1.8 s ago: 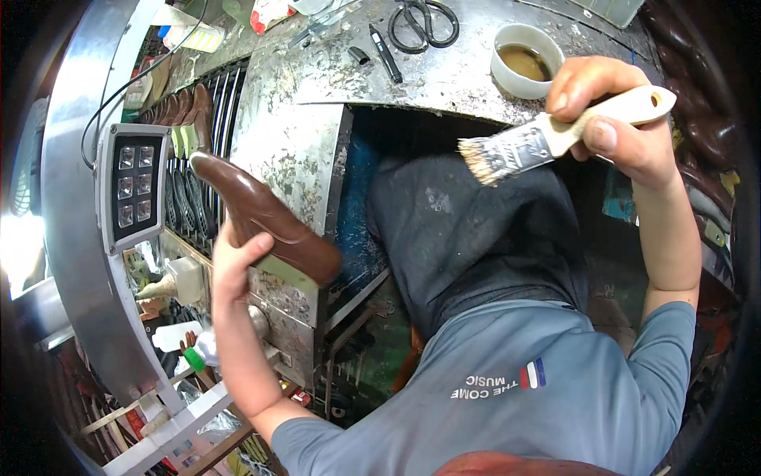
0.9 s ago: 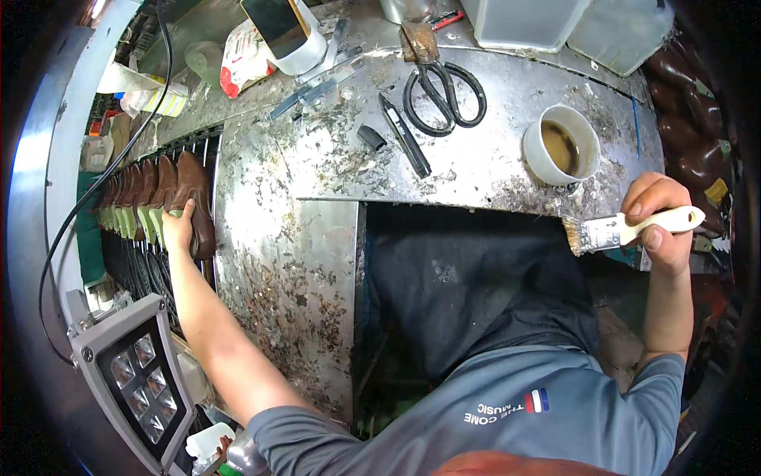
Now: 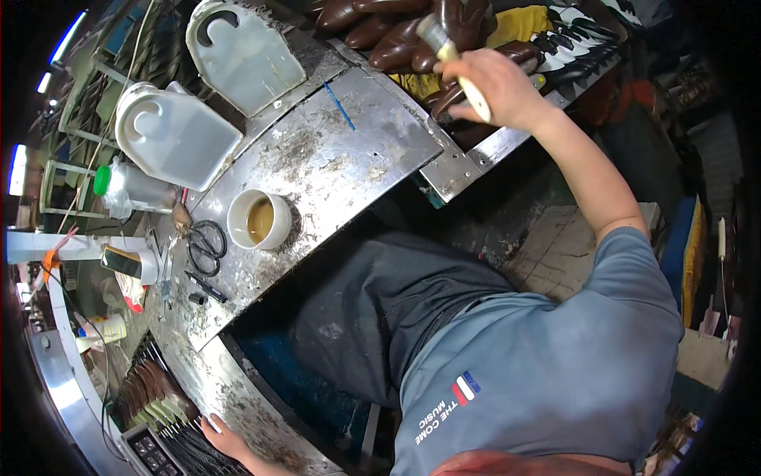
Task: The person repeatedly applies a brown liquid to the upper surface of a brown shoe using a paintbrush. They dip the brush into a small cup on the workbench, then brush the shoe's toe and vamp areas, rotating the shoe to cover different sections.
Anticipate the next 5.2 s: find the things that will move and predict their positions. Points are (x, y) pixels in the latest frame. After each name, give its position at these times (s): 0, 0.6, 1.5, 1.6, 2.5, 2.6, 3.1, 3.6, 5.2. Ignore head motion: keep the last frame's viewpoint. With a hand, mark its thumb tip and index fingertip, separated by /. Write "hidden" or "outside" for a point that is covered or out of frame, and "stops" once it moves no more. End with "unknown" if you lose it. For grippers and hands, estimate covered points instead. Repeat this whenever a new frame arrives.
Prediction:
paintbrush with cream handle: (454, 65) (535, 9) (245, 249) (244, 220) (258, 212) (259, 214) (293, 343) (322, 369) (255, 406)
brown leather shoe on last: hidden (510, 52) (349, 372) (349, 382) (330, 432) (332, 425) (313, 421) (309, 420) (306, 408)
left hand: (211, 415)/(202, 417) (286, 385)/(257, 378) (395, 413)/(360, 353) (390, 416)/(350, 362) (309, 386)/(275, 384) (313, 408)/(278, 423) (328, 442)/(310, 440) (304, 433)/(290, 430) (367, 443)/(331, 401)
right hand: (457, 103)/(448, 71) (527, 41)/(518, 12) (234, 280)/(257, 268) (228, 246)/(232, 220) (248, 217)/(242, 204) (252, 230)/(246, 216) (297, 365)/(275, 358) (324, 390)/(307, 385) (255, 422)/(233, 415)

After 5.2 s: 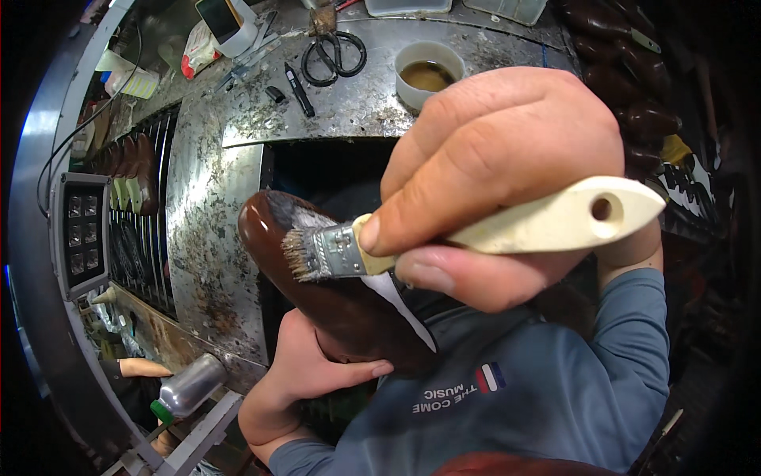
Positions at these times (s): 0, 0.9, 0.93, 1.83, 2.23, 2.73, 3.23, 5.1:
paintbrush with cream handle: (458, 236) (453, 283) (455, 287) (466, 50) (450, 161) (475, 298) (492, 320) (462, 163)
brown leather shoe on last: (339, 286) (333, 294) (332, 294) (329, 301) (326, 296) (320, 293) (348, 303) (210, 265)
left hand: (387, 368)/(371, 296) (312, 333)/(338, 277) (311, 332)/(337, 277) (276, 322)/(305, 275) (275, 310)/(305, 268) (266, 306)/(303, 268) (299, 279)/(342, 246) (194, 280)/(196, 257)
right hand: (398, 263)/(377, 227) (425, 302)/(420, 291) (427, 306)/(423, 295) (442, 58)/(443, 43) (433, 184)/(418, 156) (427, 318)/(426, 309) (452, 337)/(433, 320) (487, 187)/(456, 160)

